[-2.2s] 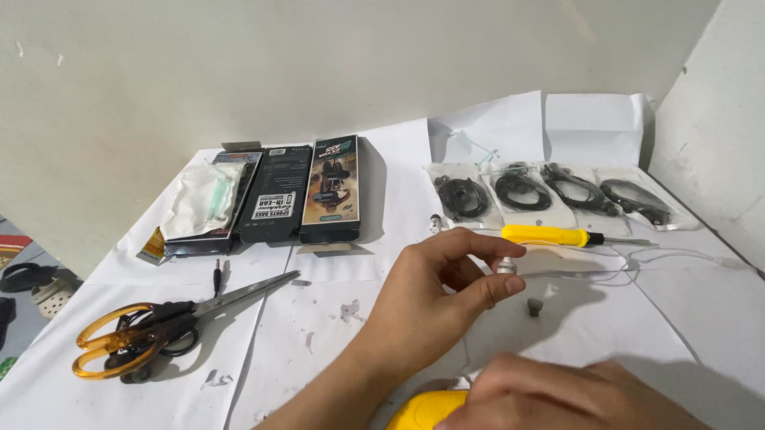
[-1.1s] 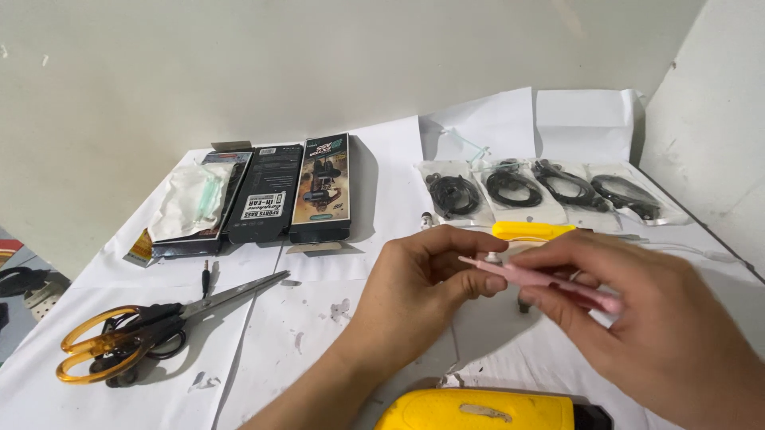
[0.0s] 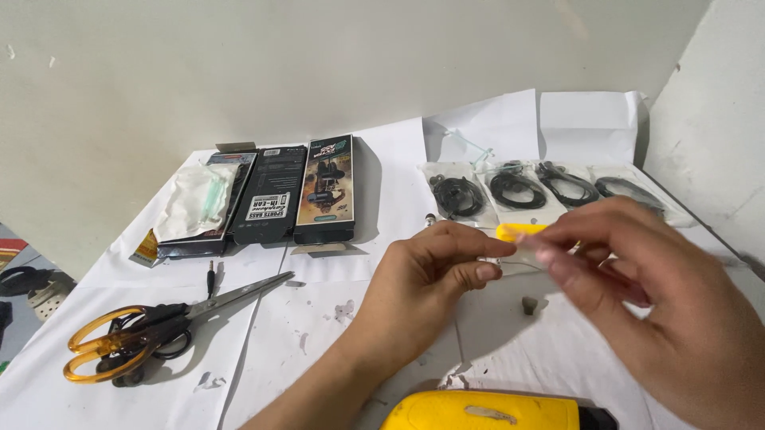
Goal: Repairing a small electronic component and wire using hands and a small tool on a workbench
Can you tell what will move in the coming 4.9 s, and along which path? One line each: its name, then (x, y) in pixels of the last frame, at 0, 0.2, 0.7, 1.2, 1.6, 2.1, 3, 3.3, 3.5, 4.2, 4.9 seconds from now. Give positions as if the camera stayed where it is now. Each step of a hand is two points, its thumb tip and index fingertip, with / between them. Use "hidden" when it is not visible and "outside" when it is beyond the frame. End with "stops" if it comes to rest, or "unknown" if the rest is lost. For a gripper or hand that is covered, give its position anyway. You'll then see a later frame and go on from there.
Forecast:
white wired earbud: (491, 262) (495, 271) (500, 276) (501, 274) (496, 268) (499, 273) stops
small pink cutter: (586, 270) (556, 279) (556, 275) (559, 273) (554, 273) (556, 270) (542, 272) (542, 272) (543, 270) (541, 282) (538, 285)
left hand: (496, 270)/(507, 248) (500, 285)/(498, 237) (503, 290)/(496, 245) (503, 288)/(495, 247) (497, 281)/(489, 244) (500, 285)/(494, 247) (502, 285)/(496, 251) (501, 285)/(495, 250) (501, 285)/(495, 250) (507, 290)/(499, 256) (508, 281)/(498, 260)
right hand: (548, 272)/(522, 250) (531, 282)/(507, 265) (531, 285)/(513, 275) (534, 283)/(514, 267) (533, 282)/(511, 266) (532, 281)/(516, 266) (530, 285)/(512, 269) (532, 287)/(511, 272) (530, 285)/(510, 268) (528, 293)/(512, 274) (530, 299)/(508, 278)

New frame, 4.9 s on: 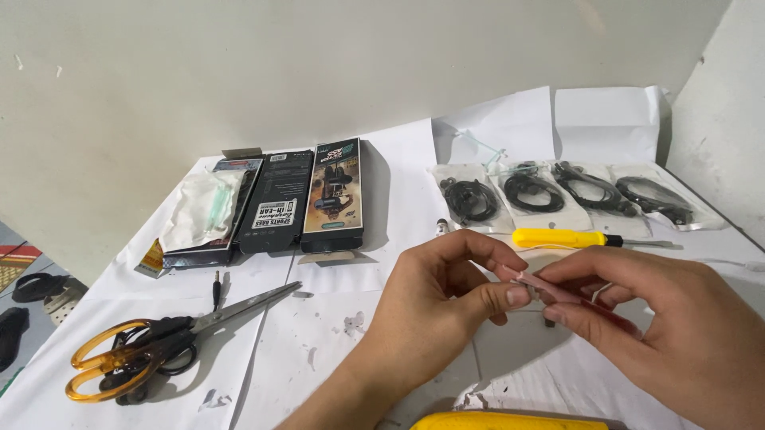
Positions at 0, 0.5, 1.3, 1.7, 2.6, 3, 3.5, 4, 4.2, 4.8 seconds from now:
white wired earbud: (524, 287) (526, 288) (519, 285) (520, 282) (500, 283) (507, 255) (504, 246) (501, 248) (501, 247) (507, 248)
small pink cutter: (562, 296) (560, 299) (546, 289) (552, 290) (565, 224) (525, 244) (522, 244) (523, 246) stops
left hand: (530, 293)/(519, 270) (531, 290)/(521, 270) (519, 292)/(513, 266) (522, 290)/(515, 260) (508, 295)/(500, 264) (513, 265)/(498, 241) (496, 249)/(496, 230) (494, 251)/(503, 235) (490, 244)/(498, 232) (501, 252)/(505, 235)
right hand: (554, 311)/(529, 289) (551, 311)/(536, 286) (548, 301)/(531, 272) (549, 305)/(541, 278) (562, 241)/(549, 216) (528, 257)/(518, 238) (521, 263)/(515, 243) (526, 260)/(516, 247) stops

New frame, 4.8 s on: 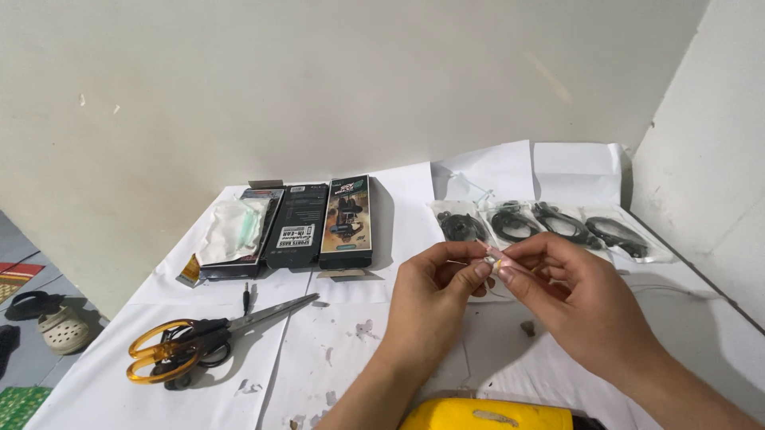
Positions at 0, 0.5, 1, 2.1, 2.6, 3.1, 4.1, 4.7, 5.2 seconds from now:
small pink cutter: (507, 263) (505, 265) (506, 268) (507, 269) (500, 271) (504, 269) (519, 258) (521, 257) (516, 265)
right hand: (502, 274)/(498, 264) (502, 280)/(505, 275) (500, 284)/(508, 280) (497, 282)/(504, 281) (497, 287)/(503, 284) (497, 285)/(502, 283) (514, 272)/(520, 267) (520, 271)/(527, 267) (510, 281)/(512, 275)

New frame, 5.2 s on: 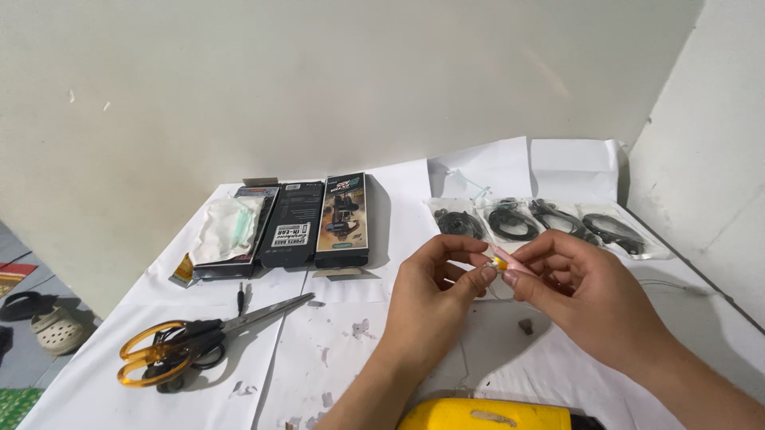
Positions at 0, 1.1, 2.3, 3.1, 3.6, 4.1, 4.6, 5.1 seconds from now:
white wired earbud: (491, 265) (481, 267) (468, 280) (489, 298) (476, 288) (474, 295) (468, 293) (472, 301)
small pink cutter: (515, 263) (503, 274) (495, 283) (530, 308) (532, 303) (524, 308) (521, 304) (519, 311)
left hand: (492, 270)/(486, 251) (487, 272)/(476, 245) (484, 294)/(474, 272) (500, 302)/(499, 288) (487, 299)/(482, 276) (486, 308)/(484, 280) (472, 304)/(479, 282) (482, 310)/(483, 287)
right hand: (509, 279)/(511, 273) (496, 291)/(501, 281) (497, 298)/(485, 286) (512, 314)/(496, 293) (518, 314)/(507, 292) (513, 321)/(498, 300) (508, 320)/(497, 296) (502, 326)/(496, 303)

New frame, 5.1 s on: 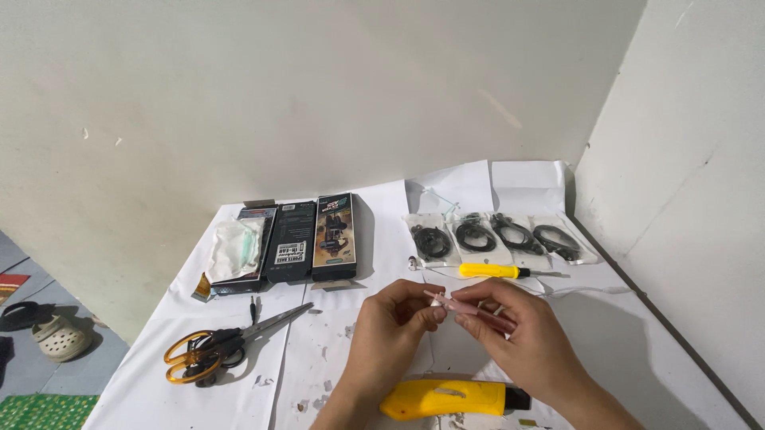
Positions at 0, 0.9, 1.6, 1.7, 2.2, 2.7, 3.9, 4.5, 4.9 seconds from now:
small pink cutter: (471, 311) (474, 309) (474, 309) (478, 305) (470, 290) (459, 298) stops
left hand: (445, 310)/(446, 293) (456, 319)/(447, 299) (438, 307)/(439, 297) (435, 304)/(439, 293) (434, 302)/(439, 289) (433, 304)/(427, 276) stops
right hand: (458, 322)/(455, 305) (464, 317)/(456, 303) (462, 319)/(455, 303) (466, 316)/(460, 299) (471, 302)/(460, 286) (466, 310)/(452, 296) stops

